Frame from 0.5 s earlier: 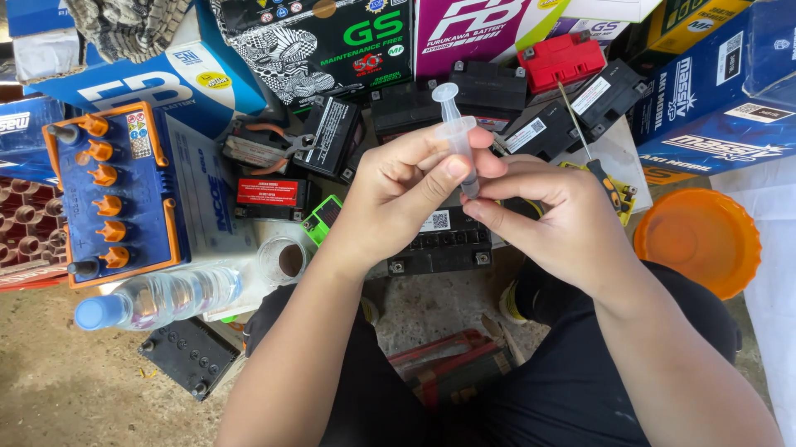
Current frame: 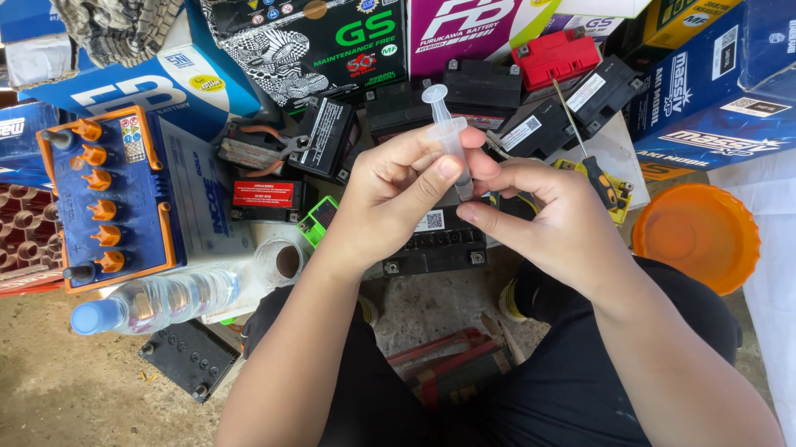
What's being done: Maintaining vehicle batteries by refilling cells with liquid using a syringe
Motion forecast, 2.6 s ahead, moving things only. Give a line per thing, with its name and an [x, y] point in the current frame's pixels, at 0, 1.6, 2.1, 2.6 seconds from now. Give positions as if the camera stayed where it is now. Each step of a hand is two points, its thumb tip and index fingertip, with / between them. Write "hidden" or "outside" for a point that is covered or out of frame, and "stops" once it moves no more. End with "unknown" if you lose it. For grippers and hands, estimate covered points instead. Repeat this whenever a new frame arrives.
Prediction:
clear plastic syringe: [450, 140] [246, 168] [194, 147] [207, 130]
black and white patterned rag: [121, 27] [121, 27] [262, 60] [418, 97]
left hand: [455, 169]/[478, 136] [237, 179]/[262, 142] [184, 156]/[210, 122] [195, 139]/[208, 98]
right hand: [471, 222]/[477, 180] [315, 91]/[306, 52] unknown

